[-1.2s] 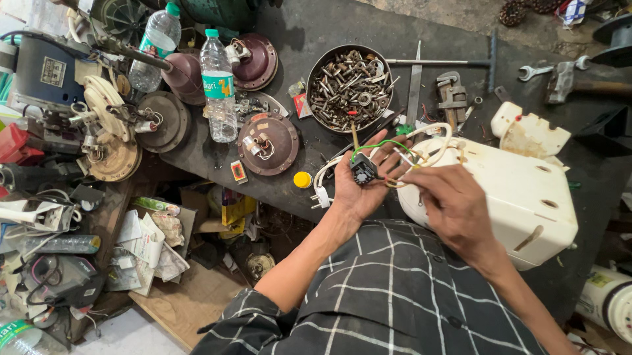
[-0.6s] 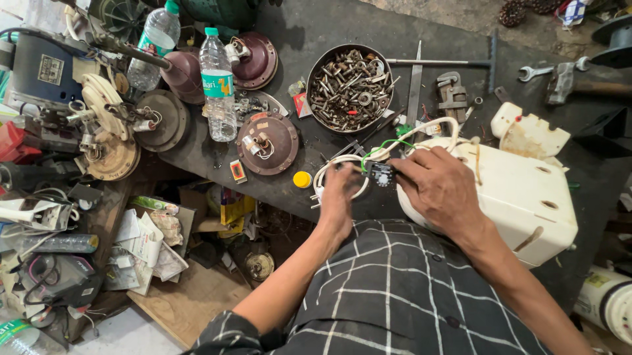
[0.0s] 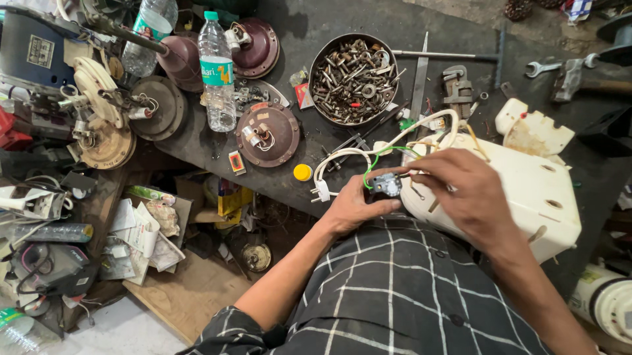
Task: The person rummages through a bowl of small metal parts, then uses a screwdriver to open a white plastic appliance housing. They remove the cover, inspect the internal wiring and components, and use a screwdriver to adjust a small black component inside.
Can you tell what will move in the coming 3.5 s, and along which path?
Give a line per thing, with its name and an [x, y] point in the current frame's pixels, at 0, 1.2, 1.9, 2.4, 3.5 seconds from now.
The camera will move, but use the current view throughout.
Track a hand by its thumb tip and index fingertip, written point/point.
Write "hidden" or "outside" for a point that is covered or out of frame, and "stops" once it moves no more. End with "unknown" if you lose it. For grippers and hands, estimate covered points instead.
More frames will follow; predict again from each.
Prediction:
right hand: [417, 180]/[412, 165] [457, 217]/[467, 205] [459, 209]/[468, 199] stops

